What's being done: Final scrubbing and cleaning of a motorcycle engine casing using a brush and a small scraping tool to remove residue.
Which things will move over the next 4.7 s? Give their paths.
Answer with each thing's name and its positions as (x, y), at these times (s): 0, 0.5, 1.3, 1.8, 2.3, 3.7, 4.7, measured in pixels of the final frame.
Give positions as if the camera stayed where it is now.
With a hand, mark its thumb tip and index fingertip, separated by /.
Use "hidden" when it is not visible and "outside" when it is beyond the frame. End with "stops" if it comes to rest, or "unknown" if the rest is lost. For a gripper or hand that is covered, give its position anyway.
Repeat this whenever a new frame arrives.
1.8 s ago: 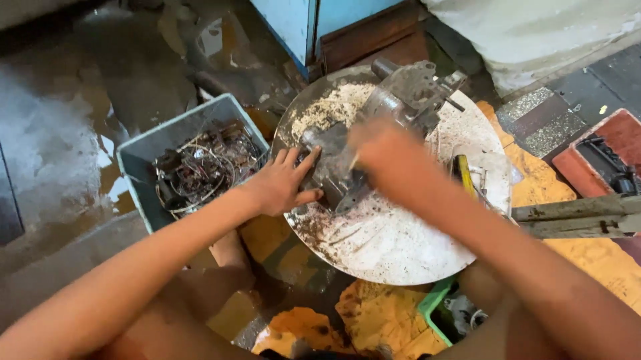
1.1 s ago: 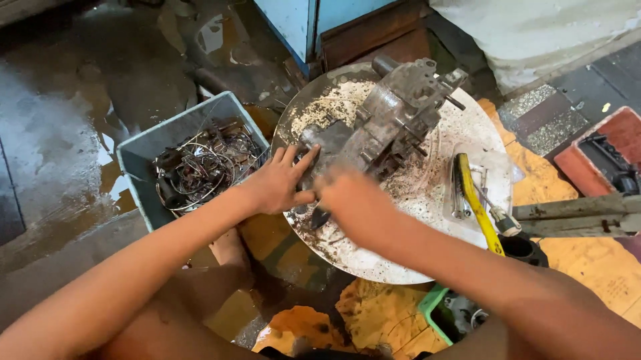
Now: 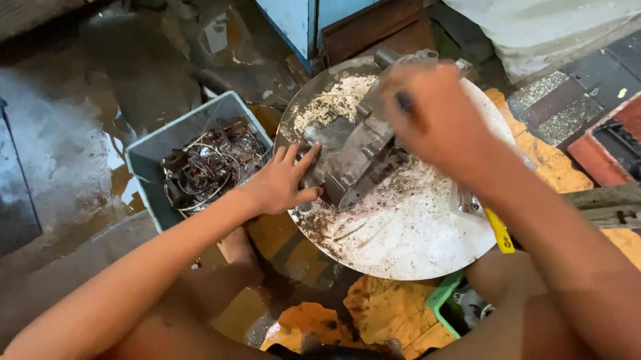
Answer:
wooden paintbrush with black handle tip: (401, 95) (402, 90) (351, 97) (372, 107) (425, 70) (509, 85) (532, 73)
grey metal motorcycle engine casing: (371, 133) (370, 131) (370, 132) (370, 134) (374, 133) (377, 132) (387, 132)
left hand: (321, 192)/(316, 146) (322, 189)/(318, 141) (319, 191)/(315, 149) (318, 192)/(314, 150) (322, 192)/(316, 143) (323, 192)/(317, 143) (275, 32)/(286, 17)
right hand: (382, 109)/(372, 108) (423, 102)/(399, 80) (355, 111)/(353, 103) (379, 93)/(379, 84) (416, 74)/(422, 72) (469, 93)/(469, 85) (501, 65)/(491, 69)

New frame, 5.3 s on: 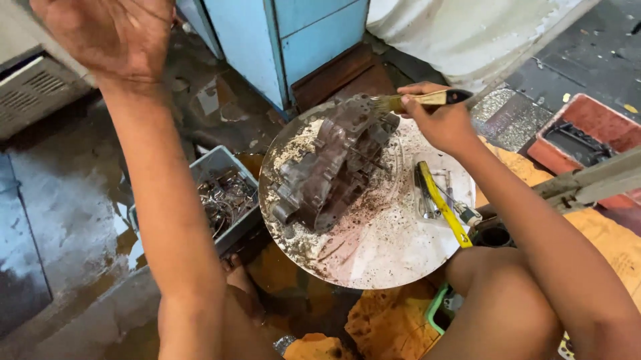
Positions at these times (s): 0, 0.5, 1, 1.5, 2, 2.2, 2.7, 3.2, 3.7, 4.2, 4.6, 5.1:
wooden paintbrush with black handle tip: (421, 100) (413, 101) (406, 88) (404, 84) (404, 93) (407, 91) (405, 83) (416, 92) (402, 97) (407, 98) (399, 107) (404, 108)
left hand: (155, 30)/(226, 20) (371, 81)/(363, 71) (368, 141)/(343, 122) (368, 141)/(341, 127) (362, 145)/(337, 115) (362, 149)/(336, 117) (363, 145)/(338, 125) (353, 145)/(330, 143) (342, 146)/(325, 147) stops
right hand: (407, 101)/(399, 92) (403, 102)/(394, 101) (393, 90)/(382, 89) (388, 93)/(383, 88) (388, 92)/(381, 88) (386, 88)/(381, 85) (384, 85)/(377, 78) (396, 92)/(392, 87) (384, 99)/(380, 91) (383, 101)/(384, 98) (373, 116)/(374, 112) (382, 116)/(384, 113)

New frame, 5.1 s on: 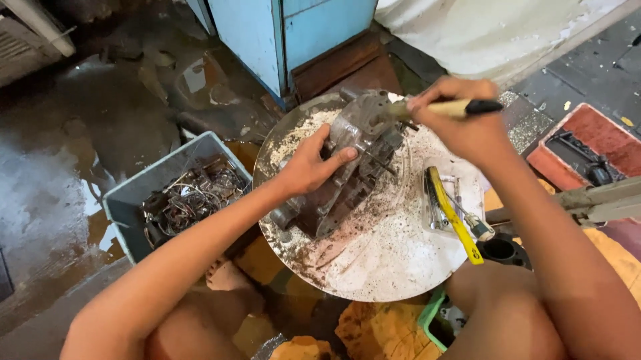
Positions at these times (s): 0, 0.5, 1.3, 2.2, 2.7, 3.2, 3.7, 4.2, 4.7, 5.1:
wooden paintbrush with black handle tip: (441, 109) (438, 116) (437, 109) (454, 106) (451, 116) (419, 158) (388, 172) (395, 170) (380, 187) (380, 170)
left hand: (361, 150)/(339, 147) (363, 149)/(341, 147) (354, 152)/(348, 141) (355, 150)/(342, 148) (351, 151)/(348, 146) (345, 143)/(346, 157) (332, 137)/(345, 146) (332, 137)/(317, 157) (330, 135)/(344, 134) (330, 135)/(345, 149)
right hand: (414, 115)/(415, 112) (401, 116)/(402, 116) (401, 105)/(407, 116) (424, 108)/(422, 112) (410, 122)/(411, 126) (382, 141)/(383, 142) (365, 177)/(355, 155) (373, 164)/(373, 163) (354, 193)/(352, 191) (355, 171)/(356, 171)

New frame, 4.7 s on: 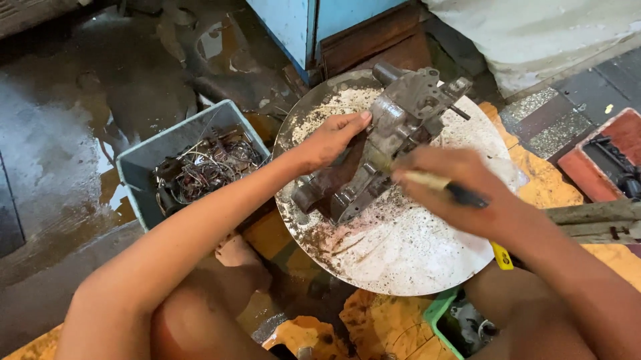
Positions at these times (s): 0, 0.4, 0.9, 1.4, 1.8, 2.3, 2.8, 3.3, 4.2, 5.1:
wooden paintbrush with black handle tip: (429, 181) (431, 162) (431, 160) (438, 163) (422, 178) (383, 202) (399, 210) (399, 211) (393, 228) (404, 216)
left hand: (369, 116)/(381, 117) (370, 116)/(381, 133) (370, 116)/(375, 140) (368, 119)/(367, 145) (368, 119)/(345, 140) stops
right hand: (398, 185)/(394, 182) (403, 159)/(402, 160) (401, 159)/(396, 163) (402, 166)/(390, 156) (395, 185)/(395, 185) (359, 205)/(351, 202) (368, 218)/(358, 216) (365, 216)/(364, 220) (369, 233)/(376, 241) (410, 204)/(384, 194)

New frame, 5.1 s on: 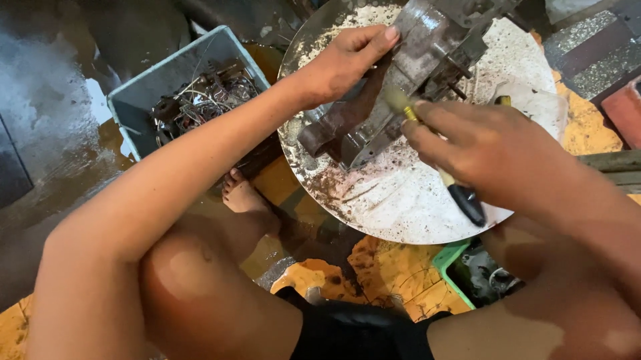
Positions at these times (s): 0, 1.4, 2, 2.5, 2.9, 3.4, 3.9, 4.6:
wooden paintbrush with black handle tip: (436, 155) (431, 145) (453, 133) (397, 179) (400, 162) (418, 136) (397, 159) (398, 157)
grey metal motorcycle engine casing: (401, 72) (408, 63) (406, 68) (413, 68) (411, 74) stops
left hand: (395, 34)/(366, 58) (398, 34)/(370, 63) (397, 37)/(376, 68) (400, 32)/(365, 58) (396, 35)/(361, 56) (397, 35)/(362, 57) (397, 35)/(365, 59) (404, 31)/(365, 51)
right hand: (443, 141)/(414, 128) (443, 126)/(416, 121) (444, 109)/(436, 94) (394, 175)/(390, 188) (421, 151)/(390, 149) (396, 139)/(388, 134) (384, 158)/(376, 165) (388, 153)/(393, 151)

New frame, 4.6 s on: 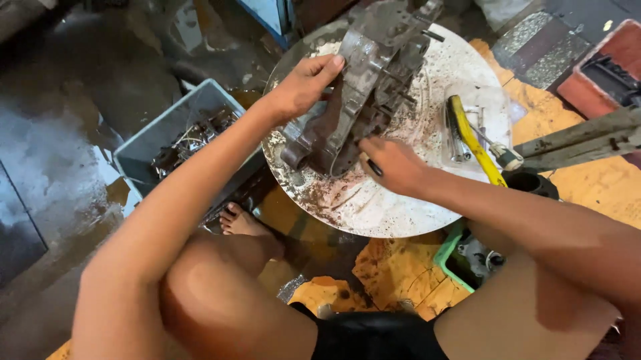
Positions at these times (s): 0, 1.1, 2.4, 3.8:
wooden paintbrush with black handle tip: (369, 160) (373, 145) (371, 159) (387, 150)
left hand: (343, 57)/(318, 77) (334, 60)/(334, 71) (315, 164)/(295, 144) (316, 156)/(295, 139)
right hand: (359, 158)/(364, 156) (360, 150)/(361, 140) (366, 174)/(362, 157) (375, 154)/(366, 154)

